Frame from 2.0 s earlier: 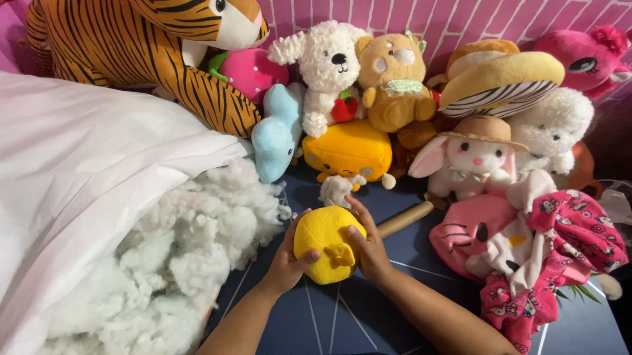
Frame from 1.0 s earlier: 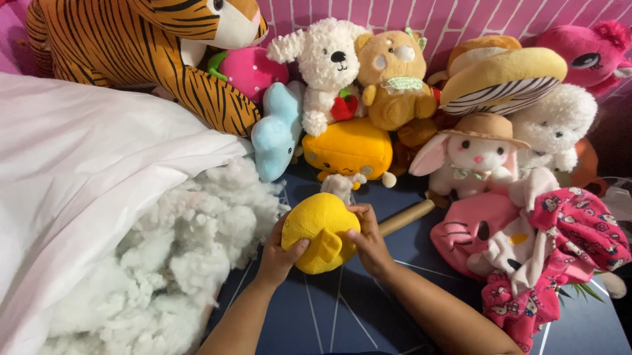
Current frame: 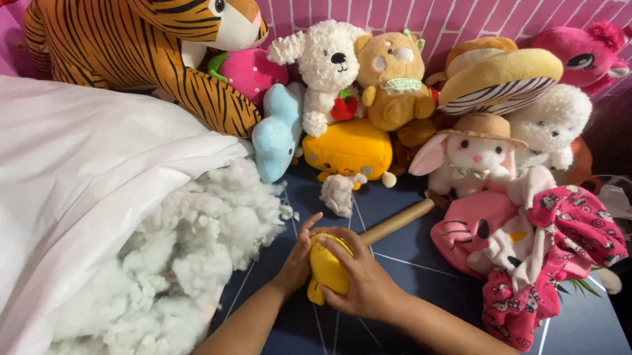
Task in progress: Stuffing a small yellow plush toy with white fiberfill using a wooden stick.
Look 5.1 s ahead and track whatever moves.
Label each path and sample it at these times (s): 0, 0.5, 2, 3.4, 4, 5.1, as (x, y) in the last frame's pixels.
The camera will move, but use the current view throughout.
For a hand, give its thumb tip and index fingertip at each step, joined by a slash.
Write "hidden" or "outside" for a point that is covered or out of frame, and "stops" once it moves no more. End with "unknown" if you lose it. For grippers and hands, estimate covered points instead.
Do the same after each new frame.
small yellow plush toy: (330, 266) (321, 266) (342, 264) (332, 254) (327, 262) (336, 241)
left hand: (305, 234)/(321, 215) (264, 216)/(285, 202) (323, 251)/(337, 228) (305, 240)/(316, 223) (323, 240)/(327, 226) (305, 228)/(309, 211)
right hand: (323, 287)/(318, 238) (300, 260)/(303, 248) (335, 286)/(350, 240) (337, 281)/(339, 243) (322, 289)/(334, 234) (330, 263)/(357, 229)

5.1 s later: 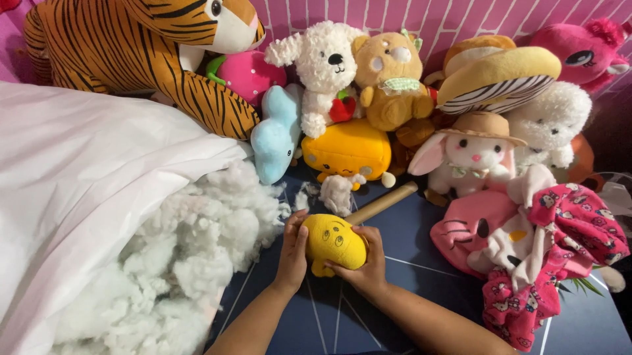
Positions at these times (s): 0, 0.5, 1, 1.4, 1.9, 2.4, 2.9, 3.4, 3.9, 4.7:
small yellow plush toy: (334, 243) (326, 260) (337, 250) (334, 241) (331, 241) (331, 243) (321, 234) (331, 240) (339, 247) (313, 224)
left hand: (303, 229)/(307, 213) (297, 237)/(307, 222) (345, 288)/(324, 220) (319, 254)/(315, 217) (322, 267)/(311, 216) (327, 261)/(314, 221) (321, 257)/(293, 219) (321, 257)/(322, 228) (328, 272)/(328, 233) (308, 245)/(295, 207)
right hand: (327, 265)/(354, 230) (325, 309)/(337, 228) (355, 257)/(359, 212) (336, 265)/(355, 212) (331, 273)/(350, 217) (334, 261)/(351, 219) (338, 256)/(351, 215) (360, 244)/(356, 206) (348, 247)/(349, 215) (348, 250)/(353, 233)

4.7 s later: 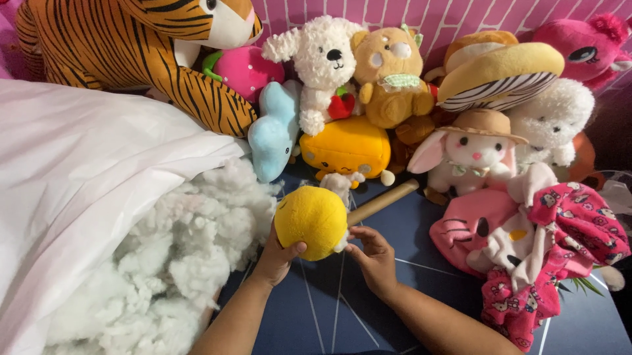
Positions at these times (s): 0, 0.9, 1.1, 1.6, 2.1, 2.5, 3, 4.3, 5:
small yellow plush toy: (311, 223) (314, 223) (320, 230) (317, 224) (329, 243) (318, 227) (322, 229) (332, 241) (331, 240)
left hand: (306, 244)/(293, 206) (316, 247)/(297, 207) (322, 257)/(303, 211) (322, 250)/(299, 209) (325, 275)/(314, 221) (323, 253)/(311, 217) (327, 258)/(313, 217) (333, 274)/(314, 221) (322, 256)/(303, 224)
right hand: (346, 249)/(352, 231) (354, 247)/(353, 232) (348, 245)/(351, 239) (347, 240)/(350, 235) (342, 246)/(352, 231) (349, 236)/(353, 231) (359, 241)/(355, 224) (343, 256)/(357, 232) (335, 272)/(354, 221)

